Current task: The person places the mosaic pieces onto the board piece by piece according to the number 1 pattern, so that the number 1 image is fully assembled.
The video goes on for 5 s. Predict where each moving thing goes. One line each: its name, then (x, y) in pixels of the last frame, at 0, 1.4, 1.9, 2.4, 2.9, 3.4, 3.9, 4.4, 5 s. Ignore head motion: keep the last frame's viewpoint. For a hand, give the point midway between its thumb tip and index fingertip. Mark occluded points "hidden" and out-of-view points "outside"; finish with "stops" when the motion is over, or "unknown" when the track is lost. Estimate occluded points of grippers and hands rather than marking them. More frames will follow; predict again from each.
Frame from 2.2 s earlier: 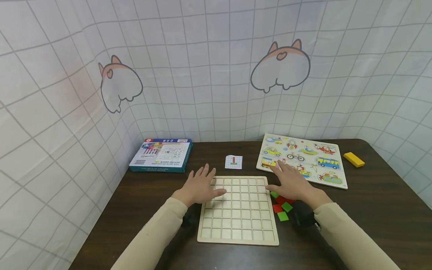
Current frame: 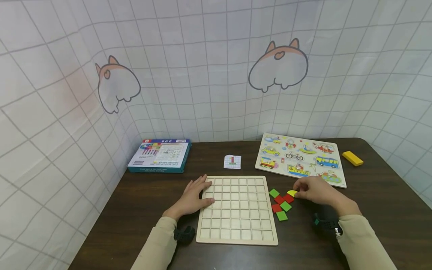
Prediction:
yellow quarter-circle mosaic piece: (292, 193) (280, 186) (261, 188) (243, 189) (233, 190) (227, 190) stops
right hand: (290, 191) (278, 185) (259, 187) (241, 187) (231, 187) (226, 187) (226, 187) (226, 187) (231, 189)

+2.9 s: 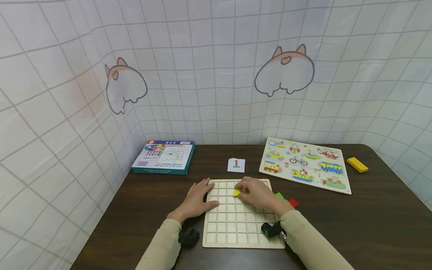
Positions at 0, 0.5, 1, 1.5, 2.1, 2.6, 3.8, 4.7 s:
right hand: (235, 190) (230, 189) (230, 189) (230, 190) (235, 192) (255, 185) (286, 197) (285, 196)

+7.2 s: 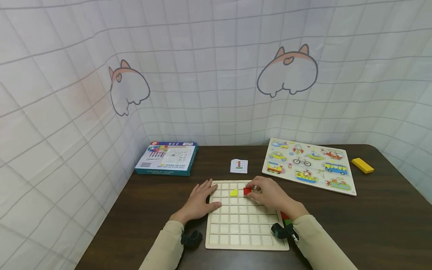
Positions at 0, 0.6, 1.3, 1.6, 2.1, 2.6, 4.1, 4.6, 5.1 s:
right hand: (245, 189) (240, 190) (240, 190) (240, 190) (240, 190) (247, 190) (283, 194) (283, 201) (284, 202)

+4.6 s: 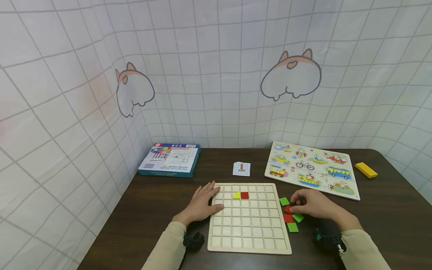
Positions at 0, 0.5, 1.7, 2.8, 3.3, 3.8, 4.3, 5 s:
red square mosaic piece: (288, 209) (290, 209) (293, 207) (277, 198) (264, 198) (256, 201) (249, 203) (245, 203)
right hand: (286, 204) (287, 206) (288, 205) (273, 196) (261, 196) (253, 200) (247, 200) (244, 201)

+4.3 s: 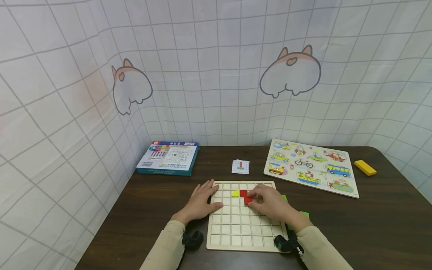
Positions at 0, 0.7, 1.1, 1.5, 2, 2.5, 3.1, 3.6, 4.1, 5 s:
right hand: (246, 198) (243, 199) (242, 198) (242, 199) (243, 199) (246, 196) (259, 196) (273, 197) (285, 200) (285, 209)

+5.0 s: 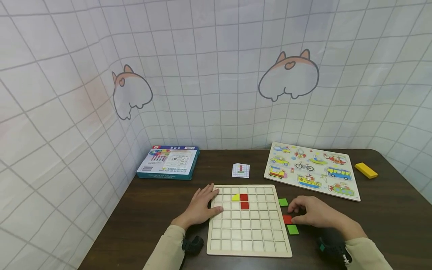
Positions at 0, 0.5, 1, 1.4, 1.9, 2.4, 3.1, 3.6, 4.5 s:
red square mosaic piece: (288, 220) (289, 217) (290, 213) (292, 210) (292, 209) (293, 209) (286, 202) (272, 203) (248, 209)
right hand: (286, 212) (285, 213) (284, 210) (285, 208) (287, 207) (287, 206) (281, 200) (268, 201) (245, 206)

